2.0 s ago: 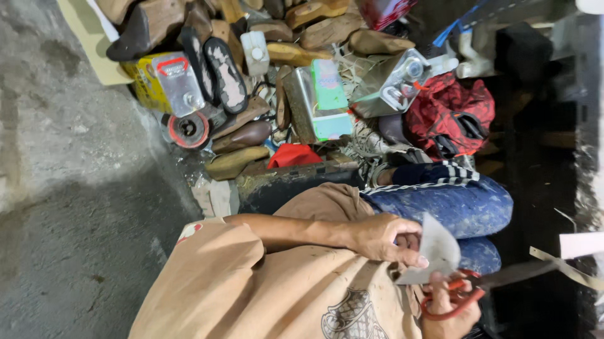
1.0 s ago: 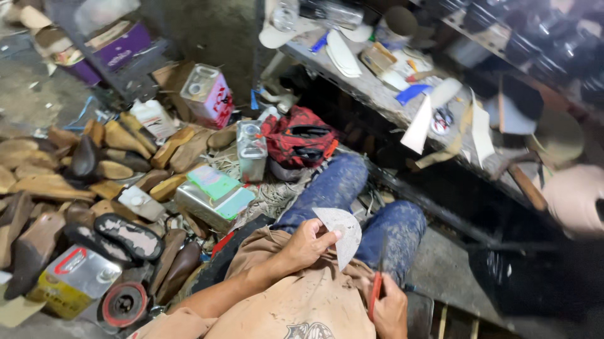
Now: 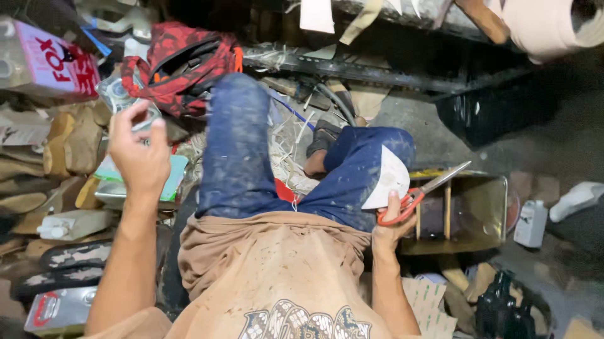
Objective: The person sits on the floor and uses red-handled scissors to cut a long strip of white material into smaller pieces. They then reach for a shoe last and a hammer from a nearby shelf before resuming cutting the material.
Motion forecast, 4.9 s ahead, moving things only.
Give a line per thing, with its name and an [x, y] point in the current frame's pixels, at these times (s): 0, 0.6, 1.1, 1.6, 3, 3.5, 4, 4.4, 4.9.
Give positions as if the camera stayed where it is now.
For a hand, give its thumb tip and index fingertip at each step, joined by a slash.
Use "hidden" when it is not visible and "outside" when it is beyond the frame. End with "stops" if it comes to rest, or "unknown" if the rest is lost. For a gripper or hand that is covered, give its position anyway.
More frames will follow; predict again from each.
red-handled scissors: [420, 193] [415, 198] [402, 177] [407, 192] hidden hidden hidden hidden [405, 78]
grey crescent-shaped template: [390, 179] [386, 186] [373, 171] [377, 182] hidden hidden hidden hidden hidden
red and black patterned bag: [184, 68] [190, 80] [116, 192] [170, 89] [181, 76] [173, 75] stops
left hand: [162, 128]/[152, 109] [155, 102]/[161, 94] [73, 207]/[74, 192] [133, 91]/[132, 78] [177, 36]/[154, 16] unknown
right hand: [396, 199]/[400, 204] [394, 200]/[399, 216] [381, 186]/[386, 202] [384, 197]/[391, 211] unknown

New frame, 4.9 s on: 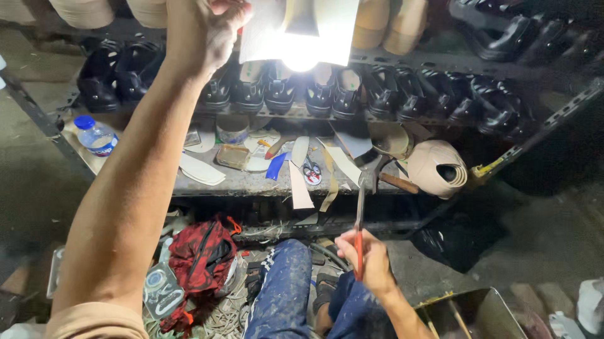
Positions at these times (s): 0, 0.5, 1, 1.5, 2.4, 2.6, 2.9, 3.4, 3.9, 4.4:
red-handled scissors: [360, 229] [378, 296] [377, 297] [374, 298] [377, 306] [358, 312] [292, 287] [276, 305] [277, 314] [300, 300]
grey crescent-shaped template: [264, 19] [268, 17] [270, 22] [267, 22] [231, 146] [266, 276] [257, 309] [271, 303] [268, 309] [283, 317]
white rectangular sheet: [298, 28] [298, 28] [311, 31] [310, 30] [271, 145] [293, 267] [270, 283] [295, 282] [289, 285] [286, 293]
left hand: [251, 12]/[245, 12] [254, 18]/[252, 22] [259, 30]/[257, 31] [257, 30]/[253, 30] [223, 157]/[218, 158] [256, 284]/[253, 282] [255, 324]/[250, 323] [274, 329]/[269, 324] [256, 308]/[260, 310] [253, 313]/[256, 308]
right hand: [339, 248]/[342, 250] [359, 314]/[364, 314] [359, 313]/[362, 311] [357, 314]/[361, 314] [361, 323]/[364, 320] [342, 325]/[345, 318] [297, 313]/[302, 294] [285, 315]/[285, 298] [284, 324]/[282, 307] [297, 318]/[300, 304]

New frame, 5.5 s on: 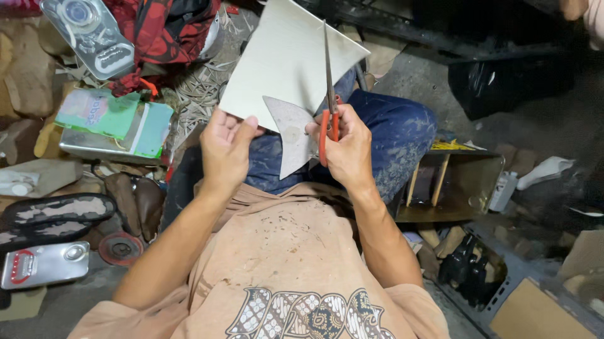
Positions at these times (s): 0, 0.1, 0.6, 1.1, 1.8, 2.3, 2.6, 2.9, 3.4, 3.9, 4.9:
red-handled scissors: [331, 105] [333, 105] [309, 88] [310, 92] [426, 159] [361, 177] [360, 182] [360, 181] [374, 177] [368, 182] [325, 191]
grey crescent-shaped template: [293, 134] [295, 137] [280, 128] [278, 127] [279, 118] [312, 138] [317, 145] [313, 142] [316, 140] [339, 161] [273, 126]
white rectangular sheet: [291, 68] [299, 65] [305, 117] [308, 118] [319, 83] [352, 111] [356, 124] [351, 119] [357, 113] [380, 140] [318, 116]
left hand: [254, 124]/[243, 101] [250, 111]/[247, 93] [257, 121]/[269, 114] [271, 129]/[272, 113] [267, 125]/[254, 121] [304, 148]/[294, 165] [310, 150]/[303, 164] [317, 154]/[312, 161] [312, 152]/[309, 163] [340, 175]/[335, 182] [280, 136]/[277, 126]
right hand: [311, 133]/[323, 127] [314, 139]/[327, 130] [300, 124]/[311, 115] [295, 124]/[312, 119] [389, 164]/[388, 153] [329, 172]/[340, 166] [329, 174]/[342, 168] [333, 175]/[342, 168] [353, 182]/[353, 171] [342, 180]/[348, 180] [314, 226]/[315, 215]

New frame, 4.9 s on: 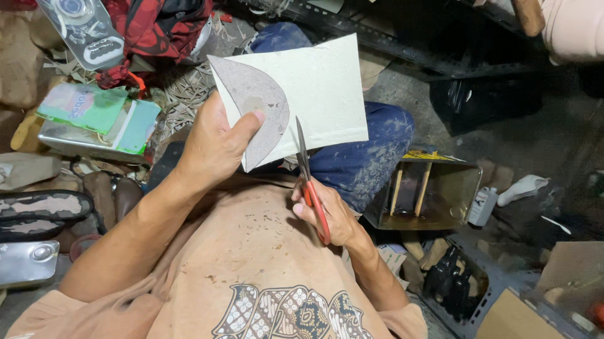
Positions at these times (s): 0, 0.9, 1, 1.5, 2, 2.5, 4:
red-handled scissors: [307, 181] [287, 171] [283, 165] [272, 160] [258, 154] [307, 154] [314, 181]
grey crescent-shaped template: [256, 105] [237, 121] [223, 115] [218, 136] [219, 146] [225, 132] [259, 114]
white rectangular sheet: [300, 99] [272, 111] [258, 105] [252, 122] [254, 128] [268, 107] [268, 107]
small white sheet piece: hidden hidden hidden hidden hidden [227, 125] [262, 107]
left hand: [262, 116]/[260, 105] [240, 130]/[239, 124] [231, 126]/[227, 121] [226, 143]/[224, 137] [229, 153]/[228, 138] [233, 146]/[237, 139] [276, 130]/[275, 120]
right hand: [295, 215]/[297, 205] [276, 194]/[286, 201] [275, 197]/[287, 205] [267, 197]/[281, 205] [251, 184]/[264, 194] [279, 178]/[271, 177] [293, 211]/[294, 209]

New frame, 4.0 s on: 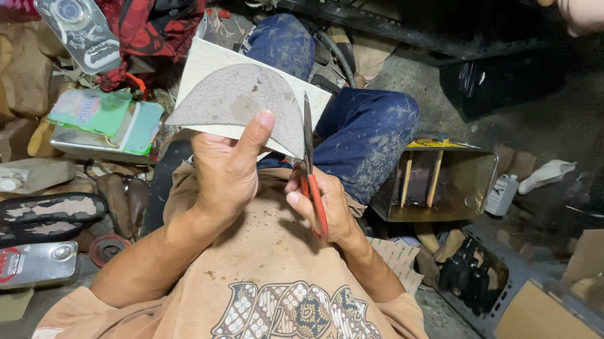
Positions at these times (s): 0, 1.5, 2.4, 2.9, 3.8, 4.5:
red-handled scissors: [310, 171] [323, 175] [325, 185] [327, 189] [328, 207] [324, 218]
grey crescent-shaped template: [245, 104] [274, 136] [281, 156] [288, 166] [288, 190] [280, 210]
small white sheet piece: [247, 96] [275, 131] [282, 149] [287, 162] [280, 187] [274, 204]
left hand: [264, 120]/[262, 109] [290, 159]/[290, 155] [293, 180]/[294, 180] [292, 190]/[294, 189] [283, 210]/[296, 205] [269, 228]/[270, 217]
right hand: [289, 203]/[291, 201] [305, 209]/[305, 212] [313, 221]/[313, 218] [317, 224]/[312, 220] [318, 236]/[316, 230] [315, 246]/[327, 242]

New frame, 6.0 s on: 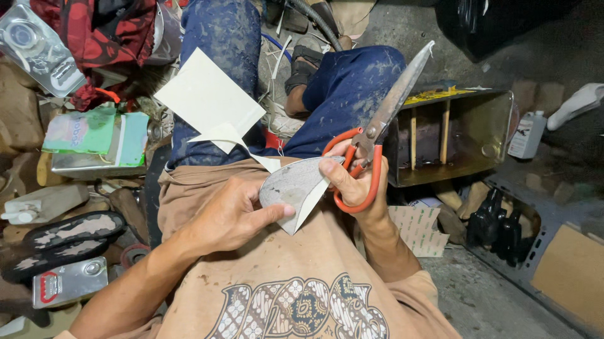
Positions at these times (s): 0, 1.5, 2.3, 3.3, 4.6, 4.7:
red-handled scissors: [369, 139] [311, 181] [315, 182] [319, 185] [336, 183] [337, 182]
grey crescent-shaped template: [293, 190] [245, 92] [251, 96] [274, 127] [302, 154] [303, 155]
small white sheet piece: [304, 200] [267, 87] [271, 91] [290, 121] [316, 152] [316, 154]
left hand: [291, 215]/[279, 222] [268, 129]/[262, 128] [270, 132]/[266, 126] [281, 152]/[275, 129] [308, 175]/[299, 159] [310, 179]/[304, 161]
right hand: [325, 164]/[331, 157] [299, 216]/[300, 204] [302, 209]/[314, 213] [302, 204]/[307, 199] [308, 203]/[318, 196] [313, 205]/[326, 199]

